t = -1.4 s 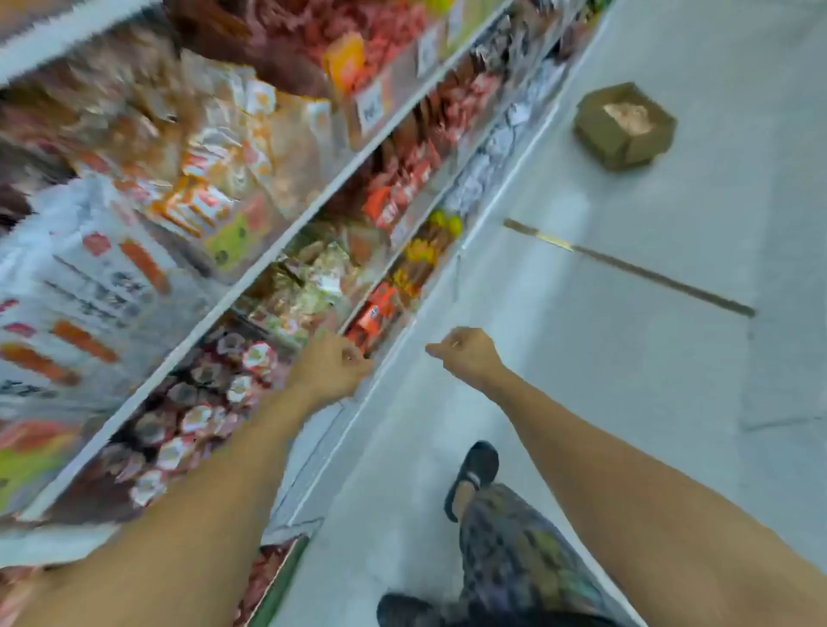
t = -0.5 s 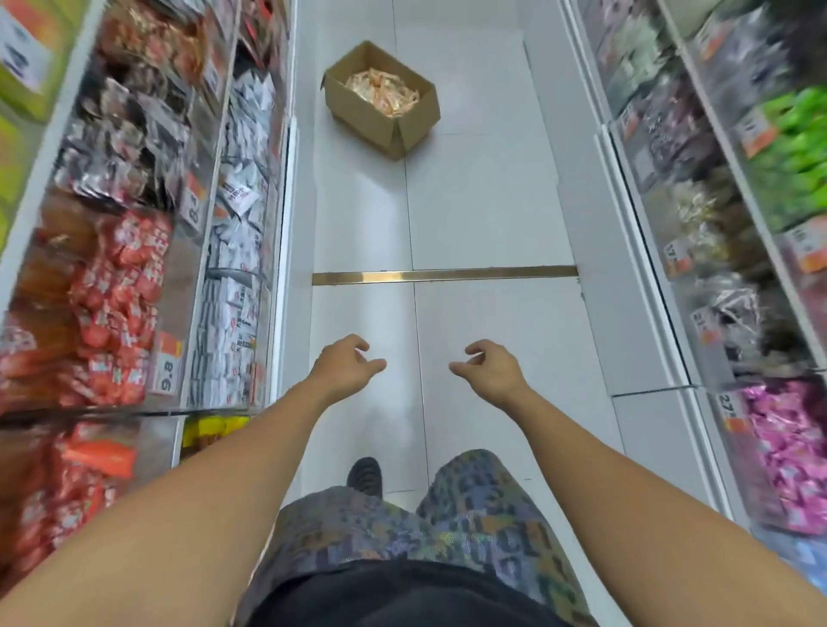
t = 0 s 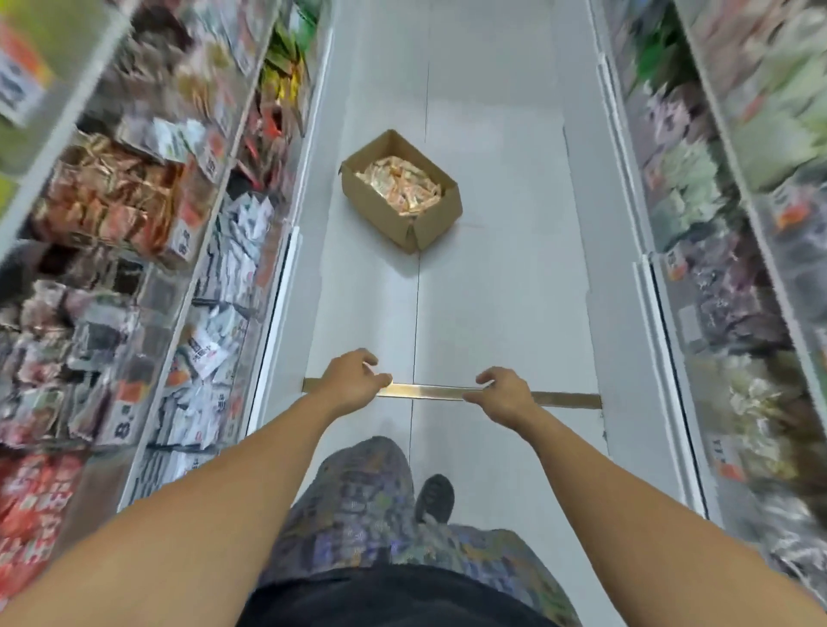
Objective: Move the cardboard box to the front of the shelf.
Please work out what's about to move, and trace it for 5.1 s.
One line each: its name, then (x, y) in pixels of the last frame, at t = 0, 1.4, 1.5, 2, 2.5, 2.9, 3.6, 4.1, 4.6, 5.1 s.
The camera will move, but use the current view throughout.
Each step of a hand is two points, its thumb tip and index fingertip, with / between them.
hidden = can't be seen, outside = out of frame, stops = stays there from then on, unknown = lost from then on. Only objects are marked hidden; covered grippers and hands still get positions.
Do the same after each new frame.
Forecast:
open cardboard box of snacks: (401, 191) (396, 183) (396, 191) (395, 215) (409, 216) (437, 300) (406, 553) outside outside outside
left hand: (390, 380)/(377, 369) (414, 159)/(418, 181) (416, 173)/(426, 185) (442, 199)/(442, 206) (470, 213)/(475, 211) (564, 273)/(570, 268) (572, 586)/(575, 566) outside outside outside
right hand: (463, 401)/(476, 390) (399, 123)/(395, 121) (391, 131)/(384, 129) (385, 146)/(380, 147) (395, 128)/(396, 127) (408, 179)/(404, 178) (324, 456)/(321, 448) outside outside outside

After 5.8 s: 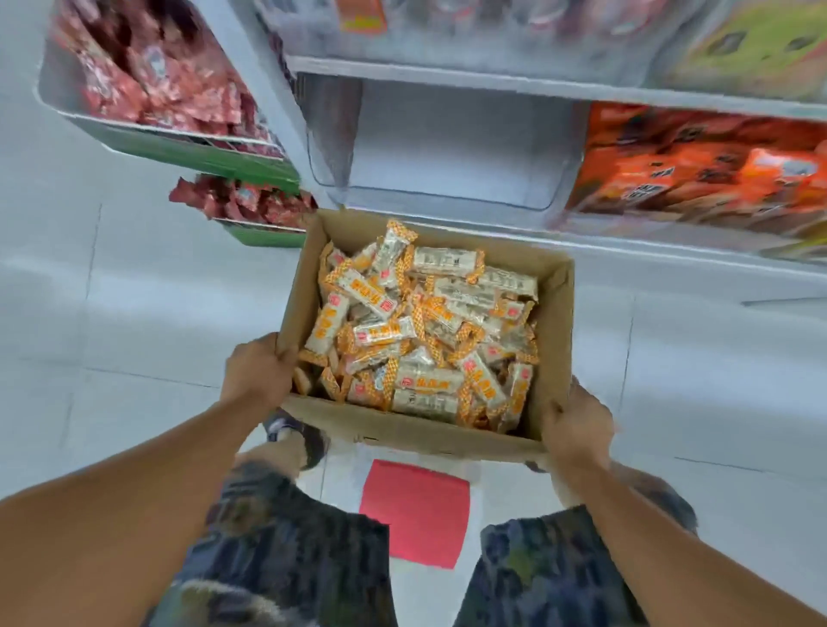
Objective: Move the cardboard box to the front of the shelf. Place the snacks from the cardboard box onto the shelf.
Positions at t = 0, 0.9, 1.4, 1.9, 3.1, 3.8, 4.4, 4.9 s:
bunch of orange-and-white snack bars: hidden (453, 292) (444, 301) (428, 295) (419, 289) (427, 289) (436, 282) (425, 283)
left hand: (289, 346)/(282, 361) (445, 295)/(444, 268) (430, 299)/(426, 285) (446, 311)/(441, 295) (435, 303)/(401, 279) (443, 309)/(415, 279) (423, 280)/(429, 271) (431, 270)/(432, 262)
right hand: (563, 407)/(558, 407) (452, 310)/(464, 277) (464, 322)/(475, 307) (439, 312)/(433, 308) (462, 297)/(455, 297) (445, 295)/(445, 294) (440, 286)/(435, 274) (430, 286)/(431, 263)

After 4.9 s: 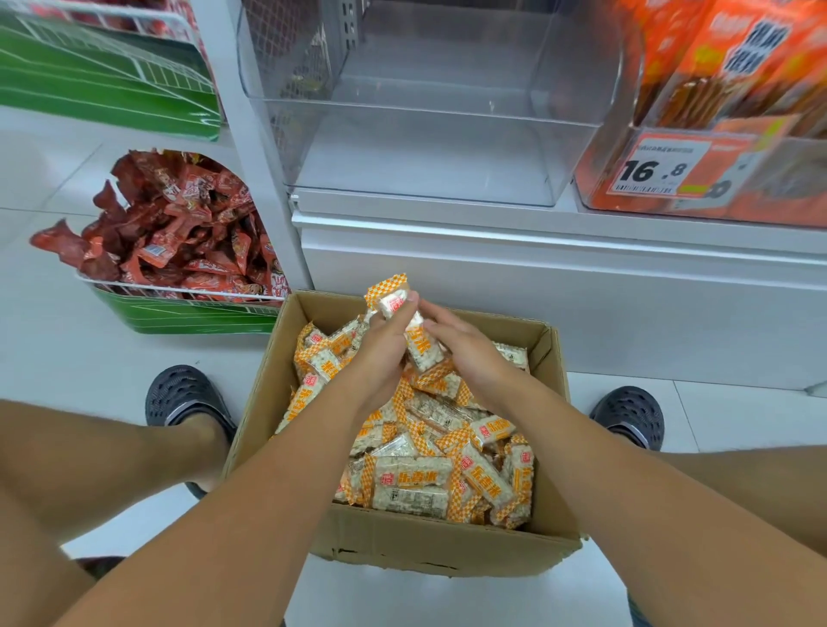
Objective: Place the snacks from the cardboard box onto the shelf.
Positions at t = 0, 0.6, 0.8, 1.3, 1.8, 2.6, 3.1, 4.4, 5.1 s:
bunch of orange-and-white snack bars: (411, 326) (399, 250) (394, 174) (381, 78) (362, 93) (363, 90) (362, 79) stops
bunch of orange-and-white snack bars: hidden hidden hidden hidden hidden hidden (415, 338) (428, 352) (400, 358)
left hand: (420, 293)/(418, 304) (378, 201)/(377, 218) (358, 75)/(389, 120) (355, 64)/(344, 107) (367, 71)/(378, 84) (367, 71)/(378, 86) (397, 340)/(387, 323) (435, 364)/(397, 346) (389, 368)/(390, 327)
right hand: (420, 317)/(419, 294) (409, 258)/(404, 230) (402, 183)/(388, 143) (380, 66)/(379, 41) (367, 89)/(351, 46) (347, 52)/(345, 32) (425, 385)/(441, 371) (434, 359)/(454, 327) (459, 377)/(451, 360)

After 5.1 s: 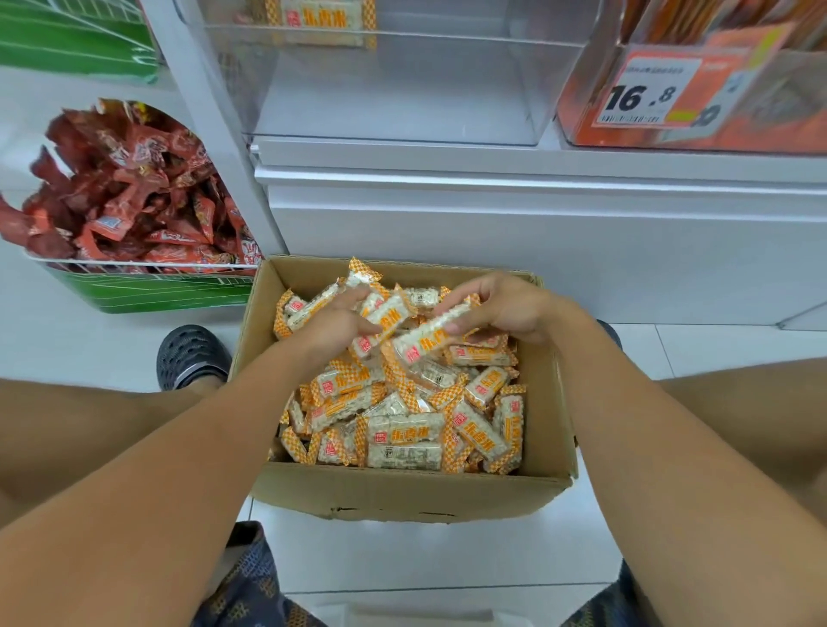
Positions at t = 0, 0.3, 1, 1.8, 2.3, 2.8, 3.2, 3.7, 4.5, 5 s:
bunch of orange-and-white snack bars: (385, 318) (412, 321) (421, 288) outside (313, 32) (318, 35) stops
bunch of orange-and-white snack bars: hidden hidden hidden hidden hidden hidden hidden hidden (402, 328) (387, 357)
left hand: (374, 328)/(372, 287) (417, 292)/(404, 304) (420, 322)/(397, 296) outside outside/(316, 26) outside/(304, 41) outside/(307, 13) (399, 381)/(398, 336) (378, 295)/(375, 297) (385, 317)/(349, 310)
right hand: (446, 332)/(437, 316) (426, 319)/(429, 303) (425, 295)/(414, 271) outside (318, 38)/outside (326, 36)/outside outside (495, 388)/(474, 368) (394, 321)/(424, 319) (458, 431)/(472, 404)

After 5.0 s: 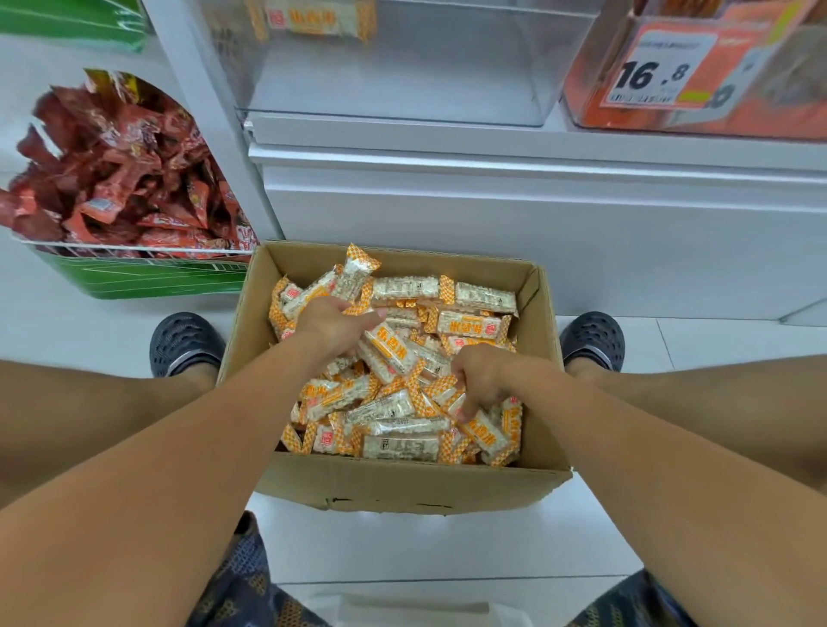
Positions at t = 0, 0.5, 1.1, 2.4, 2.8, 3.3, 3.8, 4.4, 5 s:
bunch of orange-and-white snack bars: (385, 346) (400, 313) (396, 295) (333, 26) (314, 54) (318, 55) (314, 48) (317, 36) (317, 36)
left hand: (383, 305)/(346, 298) (373, 297)/(381, 296) (355, 243)/(362, 266) outside outside (294, 20)/outside outside (400, 357)/(404, 314) (379, 345)/(379, 323)
right hand: (456, 422)/(471, 395) (442, 269)/(447, 262) (424, 310)/(427, 296) (334, 17)/outside (331, 40)/outside (338, 42)/outside outside (484, 355)/(484, 327) (465, 327)/(476, 303)

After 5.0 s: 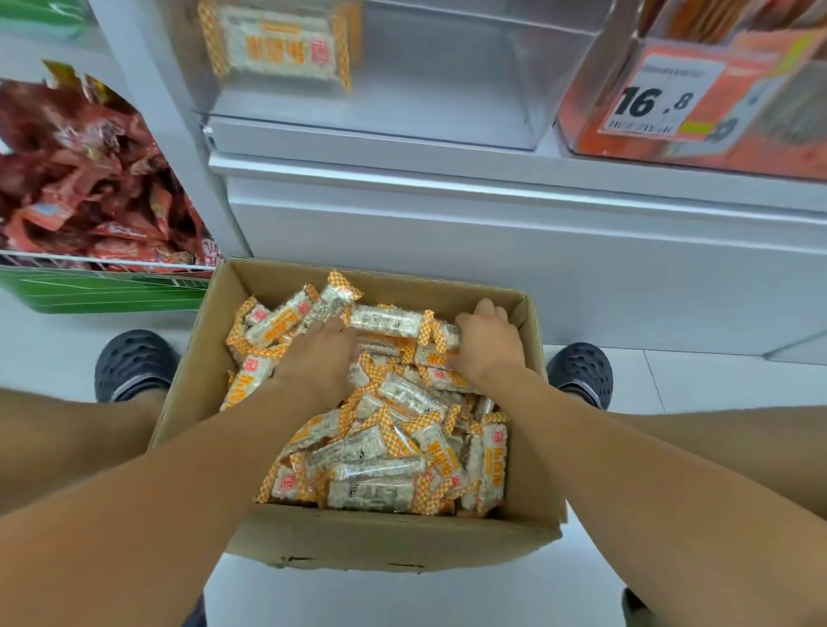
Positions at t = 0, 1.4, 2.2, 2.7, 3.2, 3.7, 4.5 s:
bunch of orange-and-white snack bars: hidden (430, 331) (395, 253) outside (295, 31) (285, 57) (265, 44)
left hand: (352, 376)/(353, 352) (416, 293)/(409, 301) (383, 209)/(373, 239) outside (265, 33)/(285, 21) (278, 32)/(271, 37) outside
right hand: (447, 358)/(460, 331) (407, 264)/(395, 307) (390, 290)/(384, 226) outside (309, 44)/(303, 16) (326, 62)/(362, 68) outside/(364, 25)

